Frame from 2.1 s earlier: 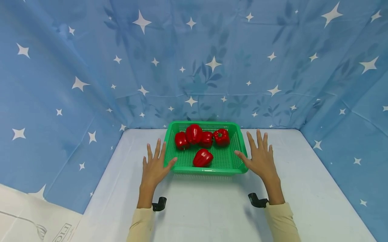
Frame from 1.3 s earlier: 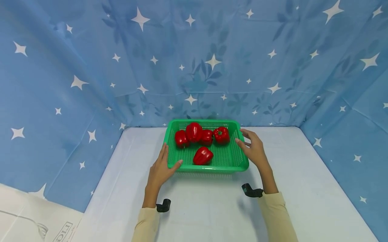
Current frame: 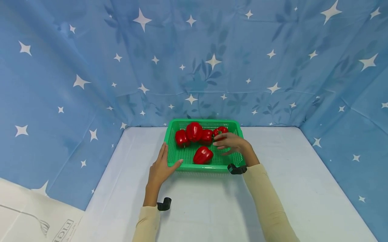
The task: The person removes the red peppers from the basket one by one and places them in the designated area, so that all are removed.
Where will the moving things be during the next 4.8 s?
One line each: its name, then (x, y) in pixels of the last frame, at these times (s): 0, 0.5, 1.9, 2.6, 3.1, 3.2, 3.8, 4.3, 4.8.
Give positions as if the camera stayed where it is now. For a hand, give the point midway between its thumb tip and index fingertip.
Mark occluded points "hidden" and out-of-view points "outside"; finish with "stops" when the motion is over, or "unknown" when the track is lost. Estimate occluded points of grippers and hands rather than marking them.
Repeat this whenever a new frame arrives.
red bell pepper: (203, 155) (203, 155) (202, 155) (203, 155) (204, 153) (204, 153) (206, 152) (207, 147) (210, 139)
right hand: (217, 142) (212, 145) (205, 153) (207, 153) (209, 151) (209, 150) (210, 149) (210, 144) (216, 136)

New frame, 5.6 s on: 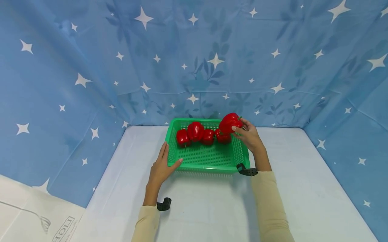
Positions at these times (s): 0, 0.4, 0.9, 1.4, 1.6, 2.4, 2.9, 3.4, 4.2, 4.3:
red bell pepper: (230, 124) (247, 123) (260, 134) (261, 141) stops
right hand: (240, 122) (257, 123) (268, 133) (267, 141) (267, 142) (266, 143) (267, 143) (270, 142) (269, 127) (264, 123)

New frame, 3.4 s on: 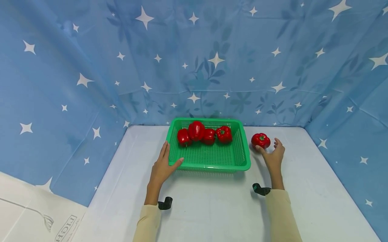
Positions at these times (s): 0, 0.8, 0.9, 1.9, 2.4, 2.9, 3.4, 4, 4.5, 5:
red bell pepper: (224, 134) (224, 134) (224, 134) (224, 134) (223, 133) (223, 132) (223, 132) (223, 129) (225, 122) (228, 118)
right hand: (271, 142) (270, 126) (265, 122) (227, 124) (226, 129) (226, 131) (226, 131) (226, 127) (229, 120) (232, 116)

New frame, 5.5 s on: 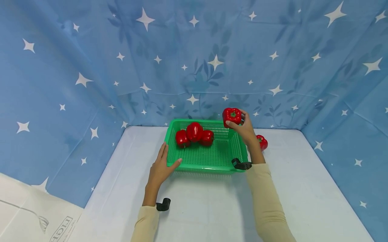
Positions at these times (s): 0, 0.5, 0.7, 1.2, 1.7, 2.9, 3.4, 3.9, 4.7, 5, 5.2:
red bell pepper: (232, 117) (245, 113) (256, 112) (276, 118) (284, 130) (277, 147) stops
right hand: (237, 115) (250, 112) (260, 111) (282, 115) (290, 128) (284, 145) (285, 144) (283, 145) (285, 146) stops

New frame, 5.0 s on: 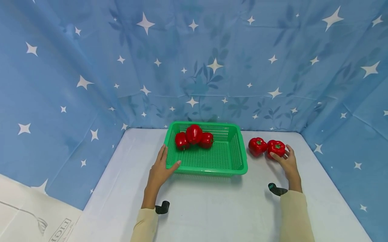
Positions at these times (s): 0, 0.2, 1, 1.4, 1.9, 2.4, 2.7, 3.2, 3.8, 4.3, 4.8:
right hand: (284, 149) (284, 149) (298, 142) (293, 130) (265, 116) (229, 119) (220, 126) (214, 135) (211, 137) (210, 138) (214, 137)

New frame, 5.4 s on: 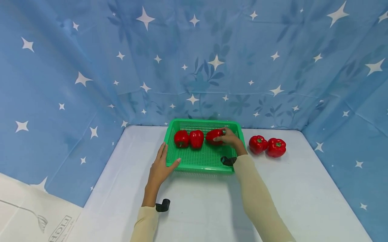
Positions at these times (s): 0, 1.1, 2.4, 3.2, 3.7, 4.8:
red bell pepper: (215, 137) (218, 133) (229, 125) (252, 132) (261, 141) (261, 162)
right hand: (220, 134) (222, 129) (237, 121) (260, 129) (269, 139) (265, 160)

